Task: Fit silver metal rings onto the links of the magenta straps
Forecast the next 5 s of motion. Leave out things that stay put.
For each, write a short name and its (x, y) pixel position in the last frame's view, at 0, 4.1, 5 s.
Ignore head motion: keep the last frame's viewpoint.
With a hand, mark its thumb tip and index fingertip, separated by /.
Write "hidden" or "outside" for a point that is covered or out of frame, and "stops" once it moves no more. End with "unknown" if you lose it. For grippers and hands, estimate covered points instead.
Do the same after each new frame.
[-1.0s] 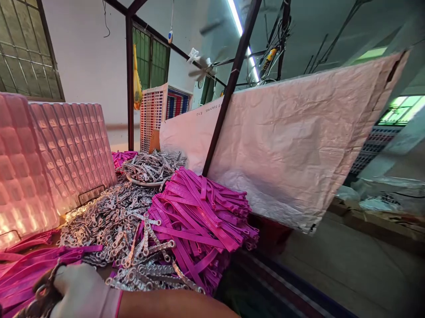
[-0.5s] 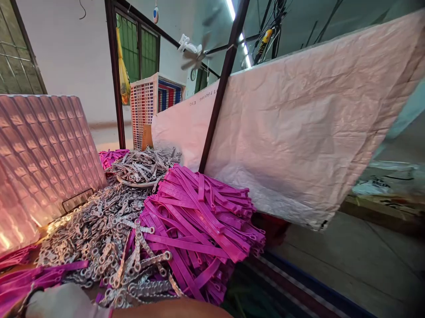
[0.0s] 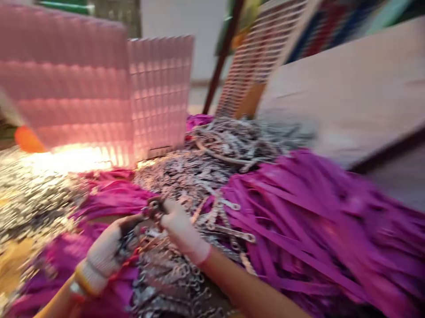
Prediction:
magenta strap: hidden (121, 220) (99, 245)
left hand: (139, 222)/(144, 222) (113, 254)/(111, 261) (54, 248)/(66, 239)
right hand: (148, 218)/(143, 209) (126, 261)/(124, 258) (165, 266)/(165, 264)

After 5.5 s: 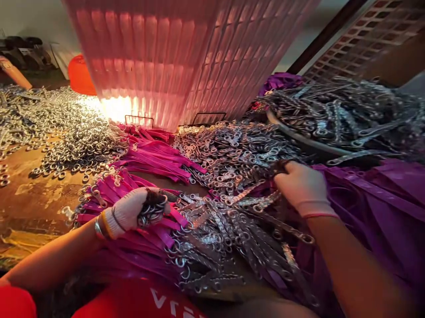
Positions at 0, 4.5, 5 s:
bunch of silver metal rings: (153, 212) (139, 202) (166, 217)
silver metal link: hidden (239, 191) (213, 197)
left hand: (165, 193)/(169, 202) (150, 180)/(162, 188) (179, 206)/(179, 212)

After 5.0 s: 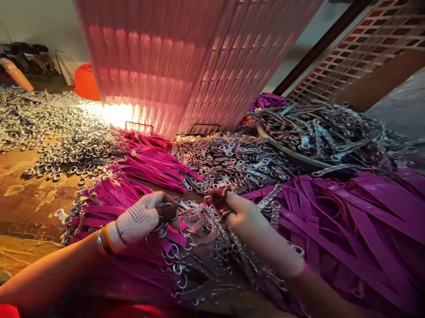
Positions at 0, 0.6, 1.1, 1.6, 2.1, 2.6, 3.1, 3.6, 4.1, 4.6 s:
bunch of silver metal rings: (164, 221) (153, 225) (141, 225) (141, 234) (149, 227) (149, 221) (148, 215) (139, 213) (129, 212) (118, 210)
magenta strap: hidden hidden hidden hidden hidden (176, 172) (157, 182) (152, 187) (153, 185) hidden
silver metal link: (210, 203) (172, 209) (162, 205) (166, 213) (178, 213) (200, 195) (172, 204) (169, 213) (170, 218) hidden
left hand: (177, 209)/(177, 215) (150, 211)/(160, 203) (158, 203)/(157, 214) (164, 210)/(159, 226) (175, 207)/(173, 213) (182, 175)/(181, 174) (166, 199)/(162, 210) (154, 218)/(157, 226) (144, 216)/(153, 224) (141, 193)/(142, 202)
right hand: (218, 205)/(205, 198) (168, 209)/(170, 200) (162, 207)/(162, 198) (175, 217)/(161, 206) (181, 220)/(183, 225) (212, 205)/(200, 196) (185, 217)/(177, 215) (186, 228)/(175, 222) (184, 228)/(178, 227) (233, 212)/(227, 211)

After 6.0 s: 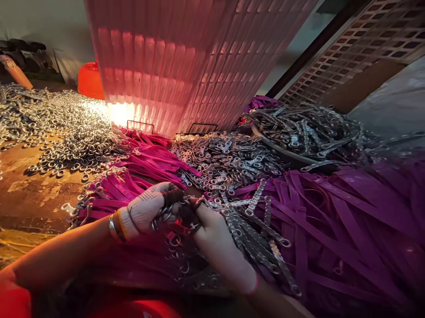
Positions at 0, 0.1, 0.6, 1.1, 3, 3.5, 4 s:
bunch of silver metal rings: (163, 216) (173, 204) hidden hidden (143, 193) (165, 211) (147, 211)
silver metal link: (186, 204) (196, 195) (204, 185) (200, 199) hidden hidden hidden
silver metal link: hidden hidden hidden hidden (226, 211) (203, 201) (176, 196)
left hand: (186, 197)/(181, 202) (192, 187)/(191, 195) (181, 177)/(181, 174) (184, 172)/(186, 176) (158, 180)/(167, 184) (177, 199)/(187, 194) (166, 195)/(169, 198)
right hand: (191, 214)/(184, 214) (198, 206)/(197, 213) (216, 197)/(212, 203) (211, 203)/(199, 191) (238, 221)/(232, 220) (210, 205)/(201, 195) (179, 199)/(174, 187)

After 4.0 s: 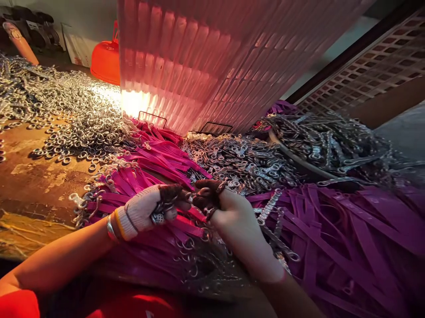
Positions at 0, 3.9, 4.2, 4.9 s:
bunch of silver metal rings: (161, 210) (155, 189) (181, 207) (189, 224)
silver metal link: hidden (236, 205) (211, 201) (208, 200)
left hand: (184, 196)/(186, 199) (166, 177)/(178, 178) (201, 196)/(203, 201) (210, 202)/(211, 186)
right hand: (197, 202)/(191, 187) (244, 214)/(235, 211) (221, 206)/(215, 205) (221, 213)/(202, 189)

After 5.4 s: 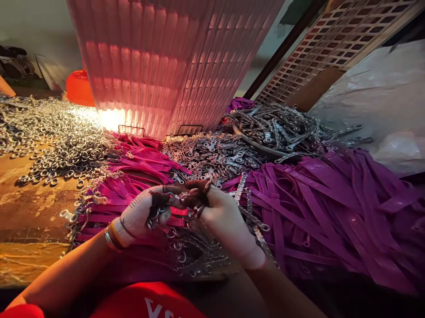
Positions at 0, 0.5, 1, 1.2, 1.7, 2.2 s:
bunch of silver metal rings: (158, 216) (169, 225) hidden hidden hidden hidden
magenta strap: hidden hidden hidden (145, 166) (156, 172) (141, 180)
silver metal link: (183, 200) (168, 190) (168, 191) (168, 191) (180, 184) (170, 196)
left hand: (176, 198)/(184, 193) (174, 205)/(172, 211) (159, 169)/(160, 174) (165, 175)/(166, 176) (168, 174)/(169, 176) (165, 196)/(160, 205)
right hand: (189, 204)/(180, 190) (189, 214)/(176, 205) unknown

